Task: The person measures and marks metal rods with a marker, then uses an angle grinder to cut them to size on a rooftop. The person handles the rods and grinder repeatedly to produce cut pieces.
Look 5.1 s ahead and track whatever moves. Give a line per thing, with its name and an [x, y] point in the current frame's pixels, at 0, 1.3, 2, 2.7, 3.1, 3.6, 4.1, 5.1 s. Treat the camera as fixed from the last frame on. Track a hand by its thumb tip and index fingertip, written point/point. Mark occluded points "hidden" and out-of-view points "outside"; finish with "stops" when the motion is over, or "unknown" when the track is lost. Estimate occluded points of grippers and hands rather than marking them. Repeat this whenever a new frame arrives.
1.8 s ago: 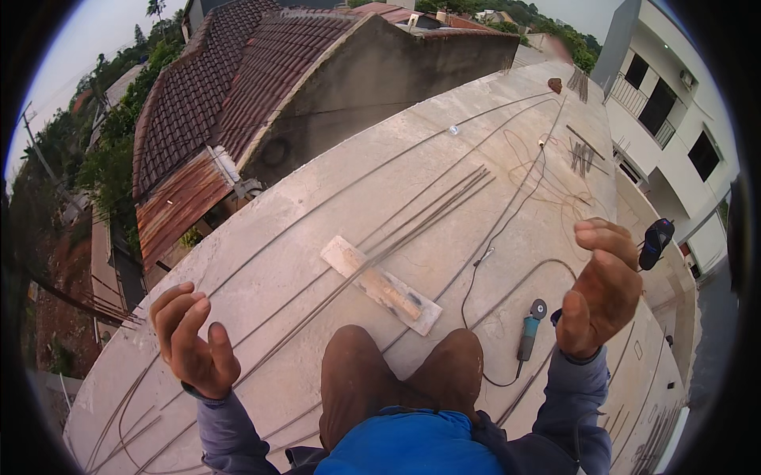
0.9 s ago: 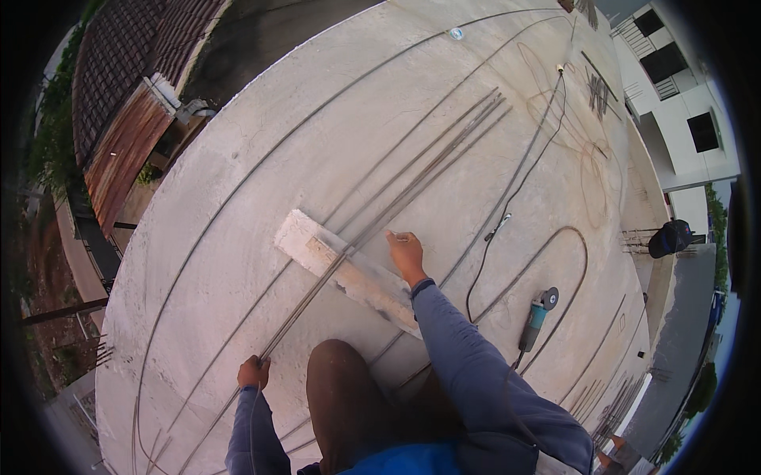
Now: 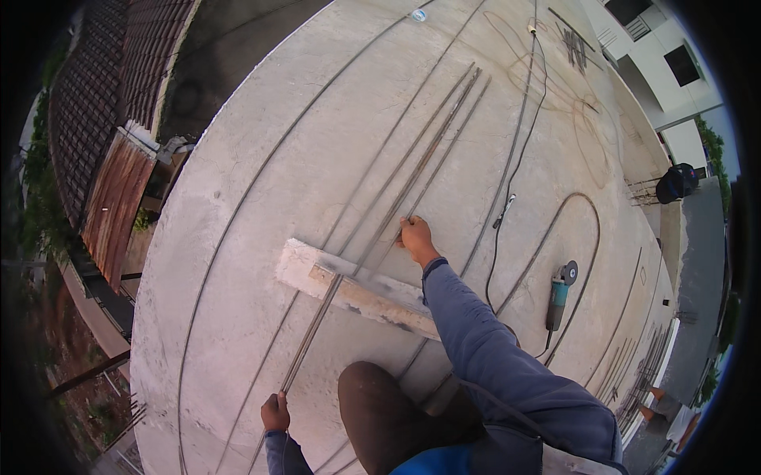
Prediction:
pair of long bent steel rods: [295, 368] [312, 381] [333, 383] [303, 380] [330, 340] [336, 394] [346, 449] [327, 444]
left hand: [281, 391]/[281, 404] [296, 388]/[288, 399] [302, 391]/[301, 407] [273, 381]/[270, 388] [284, 348]/[284, 373] [360, 380]/[349, 381] [425, 409]/[411, 404] [395, 417]/[383, 408]
right hand: [400, 215]/[400, 224] [500, 403]/[504, 405] [507, 399]/[503, 404] [518, 400]/[513, 407] [543, 380]/[535, 389] [511, 358]/[514, 355] [422, 400]/[428, 380] [441, 395]/[443, 375]

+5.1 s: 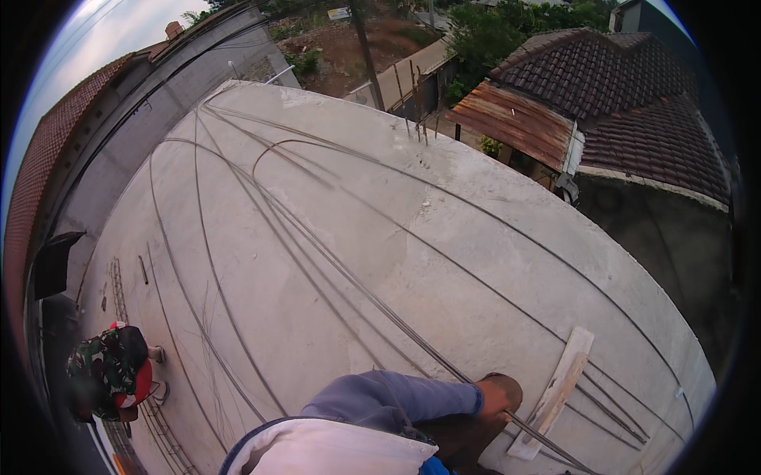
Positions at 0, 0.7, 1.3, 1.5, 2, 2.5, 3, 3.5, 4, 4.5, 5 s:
pair of long bent steel rods: [422, 344] [421, 364] [423, 347] [417, 346] [380, 344] [350, 334] [353, 351] [337, 327] [338, 327] [362, 369] [415, 370]
left hand: [509, 420]/[501, 409] [489, 442]/[481, 429] [511, 428]/[505, 414] [501, 431]/[505, 418] [357, 291]/[335, 290] [313, 278]/[326, 284] [308, 317]/[323, 319] [295, 286]/[309, 292] [286, 282]/[300, 287] [307, 328]/[327, 337] [380, 331]/[380, 332]
right hand: [503, 453]/[517, 451] [497, 461]/[514, 458] outside [518, 474]/[547, 463] [498, 457]/[514, 462] [471, 457]/[483, 462] [520, 429]/[537, 429] [483, 444]/[498, 447] [486, 432]/[502, 433] [519, 452]/[533, 453] [534, 467]/[547, 466]

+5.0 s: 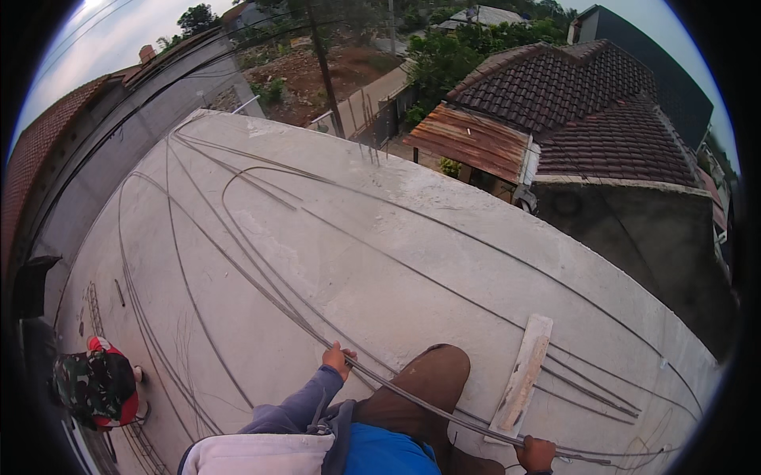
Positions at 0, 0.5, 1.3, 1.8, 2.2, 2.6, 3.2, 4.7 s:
pair of long bent steel rods: [369, 373] [408, 373] [484, 365] [479, 360] [449, 352] [507, 358] [496, 359] [485, 368]
left hand: [333, 344]/[333, 347] [366, 368]/[356, 359] [405, 351]/[390, 338] [411, 358]/[392, 347] [408, 342]/[386, 334] [480, 341]/[454, 335] [489, 355]/[476, 358] [473, 360]/[463, 365]
right hand: [514, 444]/[527, 441] [512, 455]/[524, 453] outside outside outside outside outside [548, 389]/[544, 390]

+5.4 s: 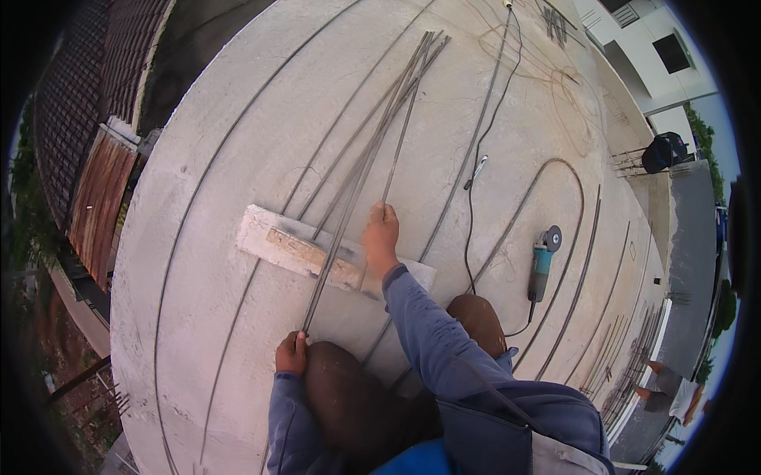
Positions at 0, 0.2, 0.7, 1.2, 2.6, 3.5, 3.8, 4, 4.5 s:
pair of long bent steel rods: [313, 309] [311, 315] [312, 311] [309, 311] [305, 314] [287, 353] stops
short straight steel rod: [392, 169] [390, 168] [382, 167] [384, 180] [349, 184] [350, 172] stops
white marker with black cap: [477, 171] [477, 171] [477, 171] [477, 171] [477, 171] [486, 183] [421, 326] [405, 372] [502, 447]
left hand: [300, 331]/[304, 337] [299, 335]/[303, 346] [298, 336]/[301, 349] [296, 334]/[300, 347] [293, 333]/[297, 342] [384, 325]/[380, 325] [401, 360]/[412, 366] [388, 403]/[398, 403] [364, 466]/[355, 453]
right hand: [380, 202]/[372, 213] [382, 185]/[372, 196] [370, 204]/[364, 217] [360, 220]/[358, 237] [353, 230]/[348, 240] [486, 189]/[481, 190] [421, 338]/[412, 333] [395, 388]/[392, 384] [492, 471]/[492, 448]

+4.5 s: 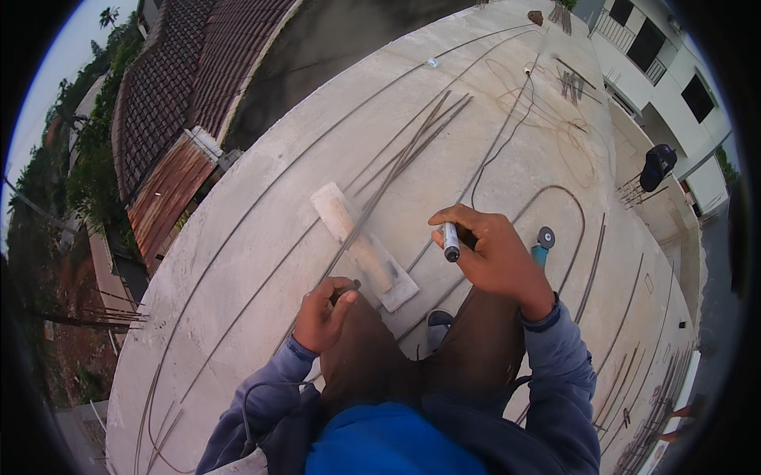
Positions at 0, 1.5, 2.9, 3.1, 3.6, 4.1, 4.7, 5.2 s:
pair of long bent steel rods: [321, 279] [325, 277] [319, 277] [320, 274] [317, 278] [395, 160] [331, 275] [335, 249]
short straight steel rod: [396, 179] [396, 179] [389, 187] [387, 187] [380, 188] [391, 168] [357, 205] [344, 210]
white marker with black cap: [451, 240] [378, 254] [372, 207] [373, 205] [367, 205] [369, 205] [368, 216] [323, 283]
white plank with wooden block: [364, 246] [358, 243] [364, 273] stops
left hand: [353, 293]/[350, 290] [323, 286]/[314, 286] [309, 285]/[309, 302] [309, 284]/[311, 300] [309, 265]/[307, 270] [387, 176]/[371, 169] [385, 171]/[365, 177] [382, 169]/[364, 175]
right hand: [439, 240]/[439, 227] [370, 271]/[377, 252] [373, 205]/[379, 202] [375, 200]/[379, 201] [368, 197]/[372, 200] [359, 199]/[368, 201] [351, 223]/[360, 215] [327, 279]/[325, 272]

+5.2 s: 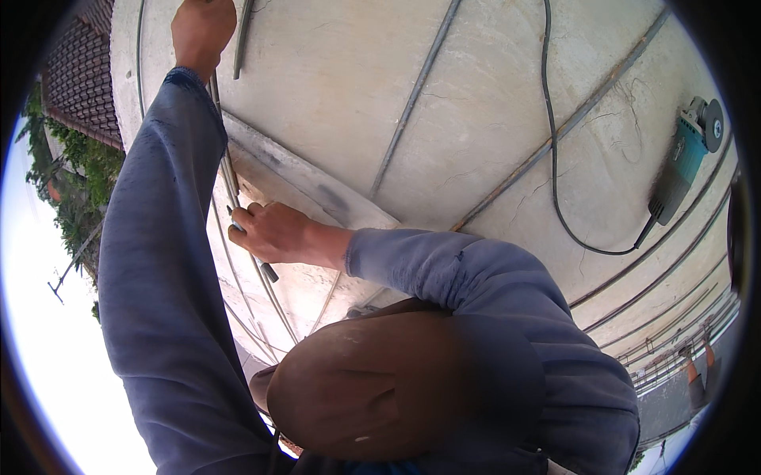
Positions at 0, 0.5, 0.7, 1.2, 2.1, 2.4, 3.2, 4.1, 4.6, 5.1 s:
pair of long bent steel rods: [232, 190] [230, 181] [230, 178] [242, 225] [285, 268] [302, 250] [294, 339] stops
short straight steel rod: [215, 95] [216, 90] [215, 86] [220, 28] [300, 229] [315, 211] [319, 205] stops
white marker with black cap: [252, 243] [245, 239] [242, 239] [305, 259] [270, 269] [265, 249] [268, 237] [283, 333] [282, 331] [255, 329]
left hand: outside/[213, 8] outside/[212, 10] outside/[214, 8] outside [272, 325]/[264, 320] [294, 302]/[283, 295] [295, 296]/[282, 289] [278, 299]/[276, 291] [272, 299]/[267, 290] [286, 291]/[278, 283]
right hand: [251, 240]/[244, 227] [243, 230]/[242, 219] [245, 231]/[243, 218] [296, 263]/[291, 248] [266, 276]/[256, 270] [269, 256]/[262, 250] [274, 239]/[263, 238] [289, 336]/[287, 333] [286, 333]/[284, 332] [261, 328]/[258, 326]

